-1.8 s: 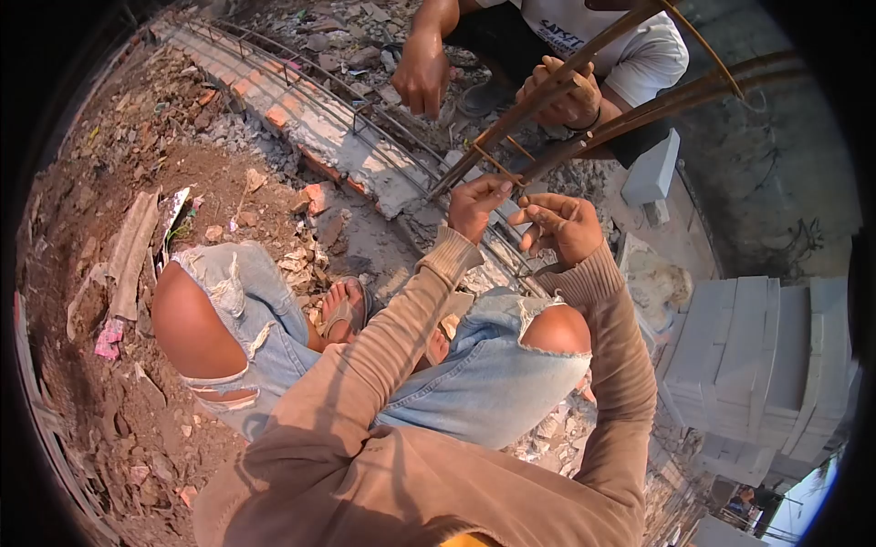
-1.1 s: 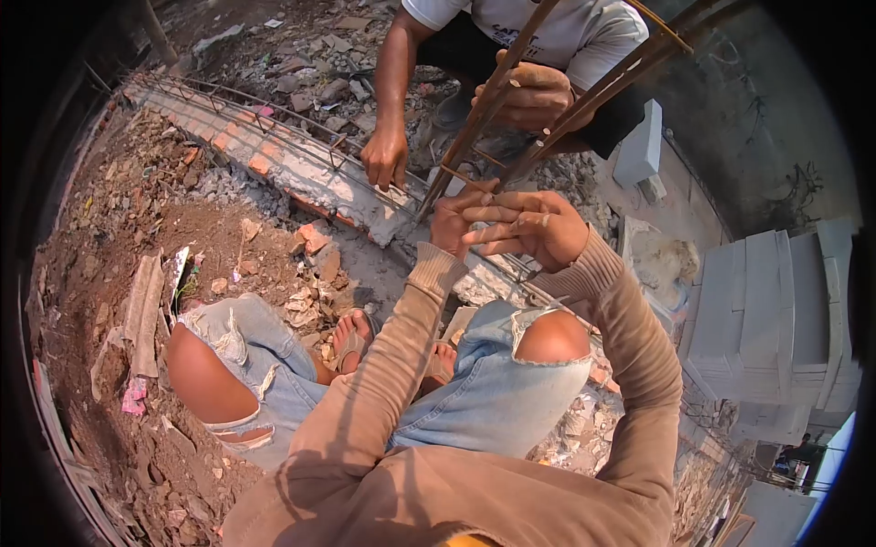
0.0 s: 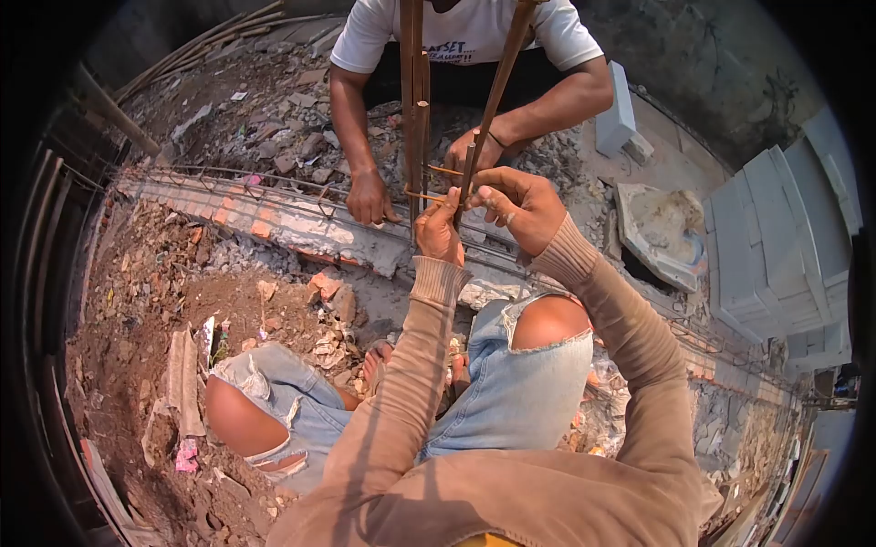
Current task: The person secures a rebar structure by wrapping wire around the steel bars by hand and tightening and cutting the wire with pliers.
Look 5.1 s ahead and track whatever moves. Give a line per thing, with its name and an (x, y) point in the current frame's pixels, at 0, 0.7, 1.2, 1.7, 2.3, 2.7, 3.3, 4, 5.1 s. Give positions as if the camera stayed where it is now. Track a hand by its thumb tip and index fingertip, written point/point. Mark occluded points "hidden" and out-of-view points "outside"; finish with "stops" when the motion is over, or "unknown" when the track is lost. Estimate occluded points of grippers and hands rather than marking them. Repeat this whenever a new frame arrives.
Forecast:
thin tie wire: (465, 202) (477, 180) (474, 189) (478, 183) (479, 189) (483, 178) (480, 183) (470, 190) (470, 189)
left hand: (451, 191)/(469, 197) (450, 182)/(458, 172) (448, 189)/(458, 174) (441, 177)/(459, 166) (455, 190)/(462, 177) (453, 196)/(463, 192) (451, 193)/(460, 189) (444, 206)/(446, 202) (447, 194)/(451, 190)
right hand: (479, 198)/(465, 192) (499, 183)/(486, 169) (488, 190)/(477, 178) (488, 187)/(487, 174) (487, 178)/(482, 180) (487, 167)/(482, 175) (500, 166)/(486, 173) (504, 161)/(492, 172) (509, 167)/(496, 178)

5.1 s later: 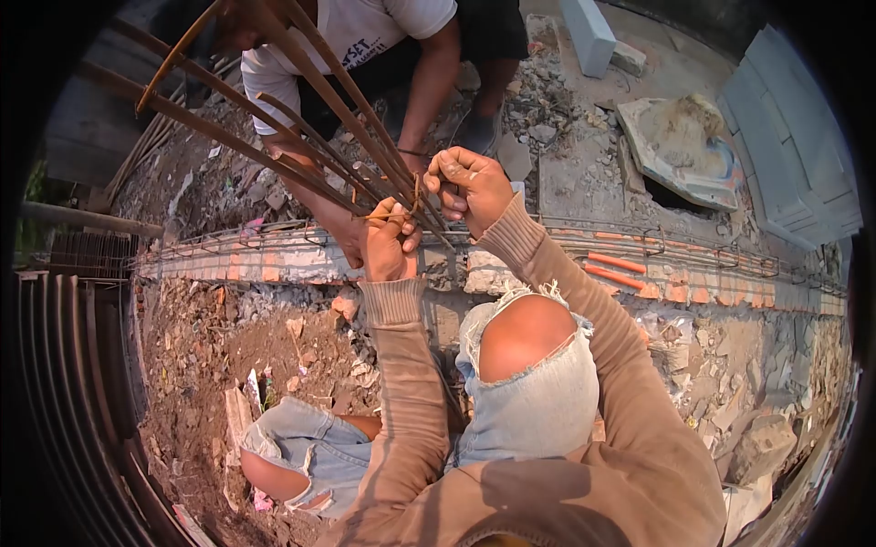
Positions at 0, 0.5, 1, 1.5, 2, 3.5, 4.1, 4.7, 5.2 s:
orange-handled pliers: (604, 264) (604, 264) (604, 264) (604, 264) (604, 264) (604, 264) (604, 264) (604, 264) (582, 279)
thin tie wire: (418, 193) (418, 189) (439, 171) (412, 201) (418, 210) (418, 223) (416, 211) (415, 207) (406, 218)
left hand: (400, 204)/(403, 197) (392, 217)/(396, 212) (388, 214)/(396, 204) (394, 203)/(401, 216) (403, 217)/(414, 222) (409, 223)/(429, 208) (409, 211)/(422, 219) (419, 220)/(406, 226) (368, 226)/(398, 239)
right hand: (446, 153)/(436, 171) (443, 152)/(434, 166) (472, 128)/(477, 132) (432, 199)/(433, 192) (430, 205)/(435, 201) (433, 240)/(424, 228) (569, 255)/(579, 236) (603, 296)/(607, 277) (602, 294)/(609, 262)

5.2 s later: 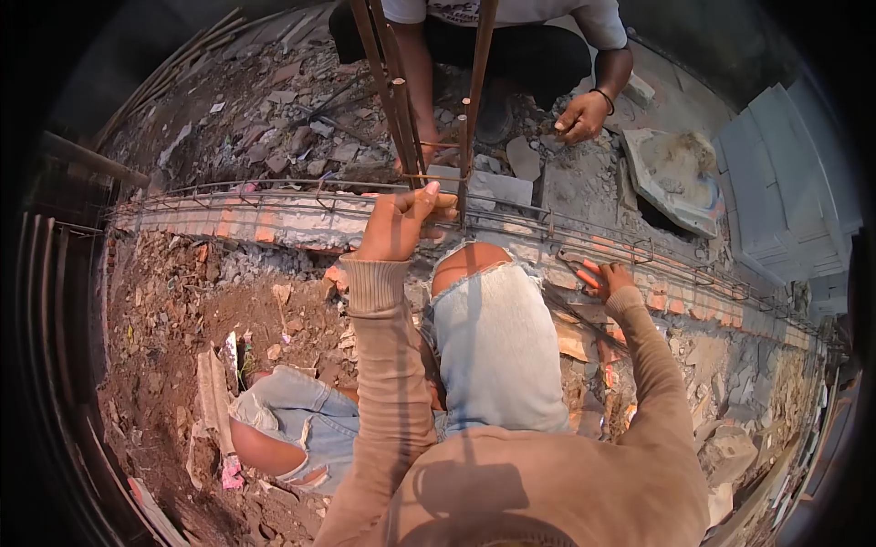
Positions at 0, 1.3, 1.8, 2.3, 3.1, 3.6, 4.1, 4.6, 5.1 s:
orange-handled pliers: (587, 271) (480, 238) (462, 246) (479, 233) (458, 257) (423, 273) (463, 254) (483, 250) (494, 237)
thin tie wire: (463, 181) (463, 181) (461, 185) (462, 183) (460, 185) (444, 188) (465, 184) stops
left hand: (435, 180)/(449, 202) (481, 197)/(468, 211) (458, 180)/(453, 185) (461, 179)/(464, 164) (452, 184)/(466, 167) (455, 179)/(465, 169) (461, 178)/(469, 170) (465, 180)/(471, 170) (464, 179)/(465, 165)
right hand: (594, 292)/(602, 264) (535, 282)/(509, 249) (530, 266)/(522, 246) (554, 264)/(539, 221) (532, 275)/(533, 232) (524, 284)/(488, 264) (511, 277)/(510, 254) (514, 288)/(518, 271) (532, 259)/(535, 221)

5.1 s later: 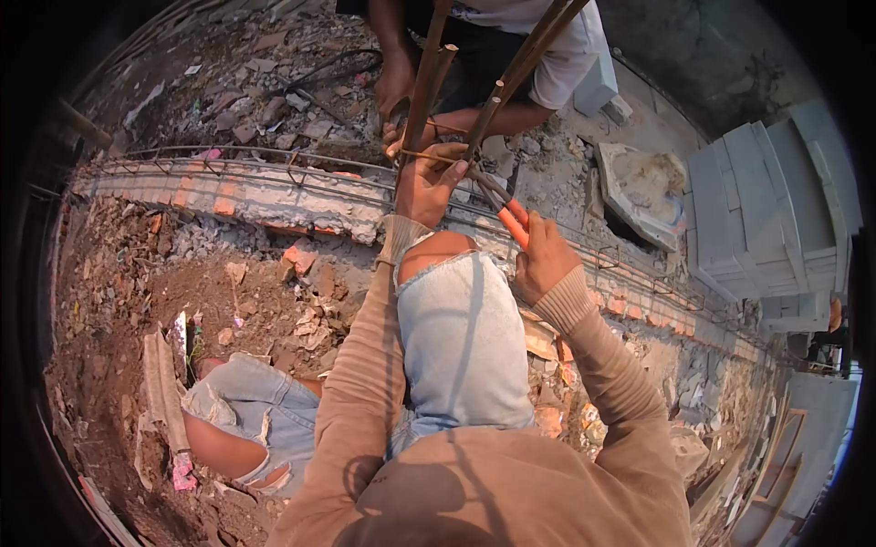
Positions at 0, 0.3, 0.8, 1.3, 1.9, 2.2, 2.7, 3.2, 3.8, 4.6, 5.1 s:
orange-handled pliers: (512, 220) (509, 236) (510, 234) (510, 226) (511, 223) (515, 220) (507, 212) (518, 225) (571, 293) (573, 306) (573, 306)
thin tie wire: hidden hidden hidden hidden hidden hidden hidden hidden hidden (538, 295) (585, 194)
left hand: (465, 163)/(465, 150) (463, 165)/(464, 151) (463, 164)/(466, 151) (464, 162)/(467, 150) (466, 162)/(466, 151) (462, 163)/(463, 151) (459, 161)/(461, 154) (452, 162)/(458, 156) (452, 185)/(455, 178) (450, 182)/(449, 173) (463, 201)/(446, 211)
right hand: (520, 251)/(528, 215) (510, 247)/(506, 262) (518, 286)/(508, 273) (509, 248)/(529, 235) (514, 271)/(526, 231) (528, 230)/(535, 213) (506, 236)/(504, 220) (509, 239)/(518, 240) (576, 308)/(577, 286) (536, 289)/(537, 286) (605, 172)/(599, 172)

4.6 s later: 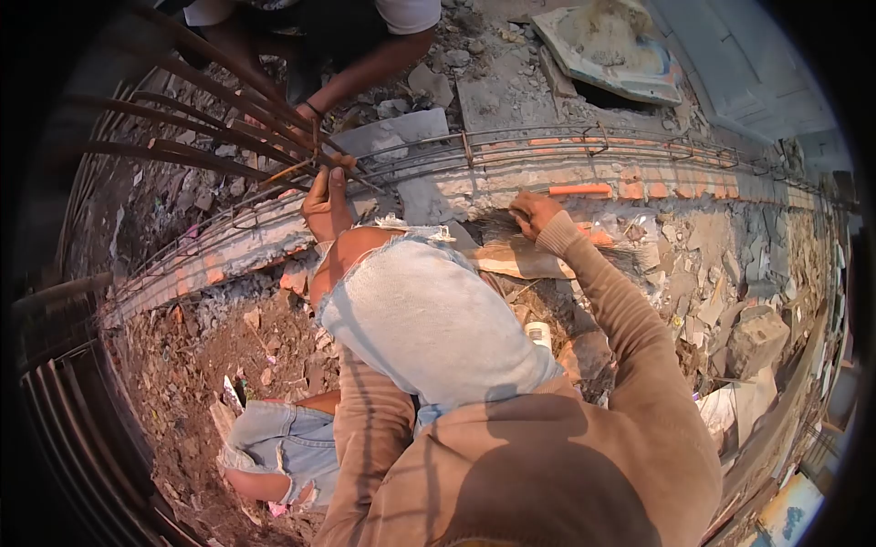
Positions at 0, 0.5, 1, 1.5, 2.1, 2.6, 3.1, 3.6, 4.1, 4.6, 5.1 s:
thin tie wire: (520, 219) (437, 108) (373, 164) (203, 267) (205, 274) (210, 276) (223, 261) (186, 261) (198, 207) (200, 216) (220, 228)
left hand: (336, 169)/(337, 157) (354, 182)/(352, 196) (340, 174)/(345, 165) (135, 272)/(139, 245) (114, 286)/(115, 243) (104, 275)/(107, 238) (105, 251)/(113, 213) (96, 280)/(97, 250) (199, 233)/(190, 207) (168, 228)/(180, 206) (164, 236)/(170, 222)
right hand: (515, 214)/(515, 209) (443, 65)/(440, 69) (363, 116)/(361, 79) (260, 236)/(223, 228) (261, 260)/(263, 251) (269, 255)/(266, 249) (295, 233)/(284, 226) (250, 234)/(228, 226) (241, 198)/(200, 197) (241, 215)/(216, 208) (257, 228)/(240, 218)

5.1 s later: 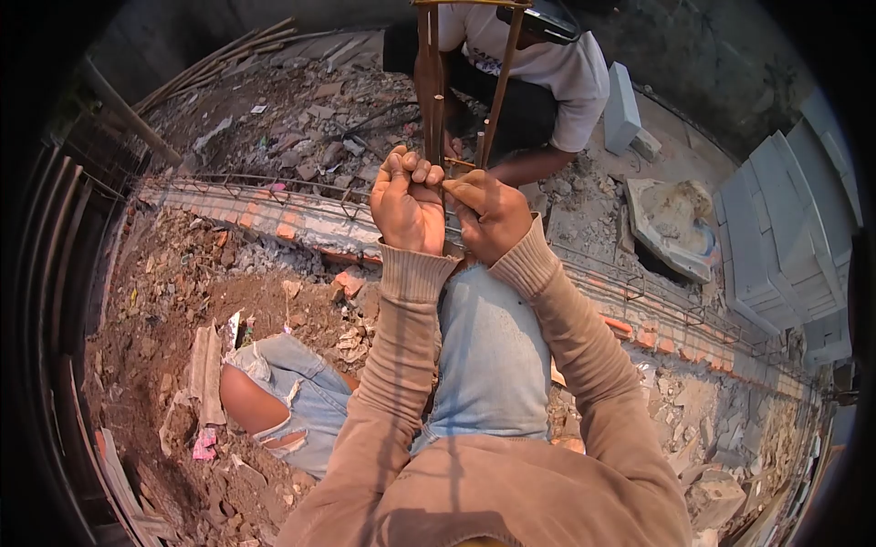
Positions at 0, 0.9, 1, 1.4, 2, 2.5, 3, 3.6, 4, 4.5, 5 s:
thin tie wire: (435, 182) (470, 192) (480, 196) (497, 222) (497, 215) (476, 217) (481, 228) (479, 224) (477, 223) stops
left hand: (390, 152)/(402, 148) (437, 161)/(456, 156) (445, 164)/(463, 160) (474, 205)/(488, 208) (460, 221)/(463, 204) (467, 224)/(463, 232) (472, 220)/(471, 231) (476, 223)/(477, 233) (476, 223)/(477, 234) (469, 222)/(471, 214) (473, 222)/(477, 214)
right hand: (458, 202)/(455, 188) (486, 203)/(484, 202) (488, 209)/(483, 213) (499, 234)/(490, 247) (524, 229)/(514, 217) (499, 230)/(493, 218) (489, 239)/(488, 231) (495, 227)/(486, 214) (481, 231)/(487, 224) (485, 221)/(481, 231) (484, 231)/(488, 223)

